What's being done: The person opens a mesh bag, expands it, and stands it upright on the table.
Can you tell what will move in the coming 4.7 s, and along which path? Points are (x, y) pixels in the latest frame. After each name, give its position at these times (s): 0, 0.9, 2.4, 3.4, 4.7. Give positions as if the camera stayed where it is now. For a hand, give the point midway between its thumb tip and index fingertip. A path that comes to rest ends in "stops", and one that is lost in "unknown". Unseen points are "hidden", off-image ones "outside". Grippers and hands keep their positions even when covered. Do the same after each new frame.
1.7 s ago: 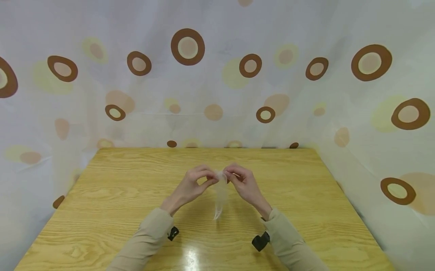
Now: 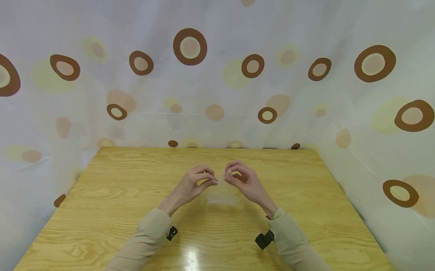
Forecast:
translucent white mesh drawstring bag: (222, 191) (222, 191) (221, 198) (214, 196) (217, 199)

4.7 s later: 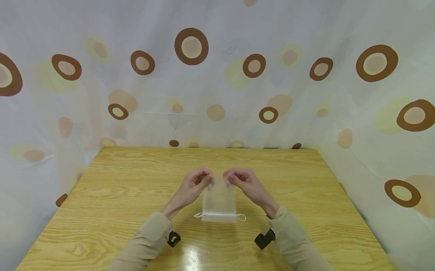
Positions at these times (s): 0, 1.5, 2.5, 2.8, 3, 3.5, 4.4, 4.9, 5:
translucent white mesh drawstring bag: (219, 199) (218, 200) (219, 192) (218, 186) stops

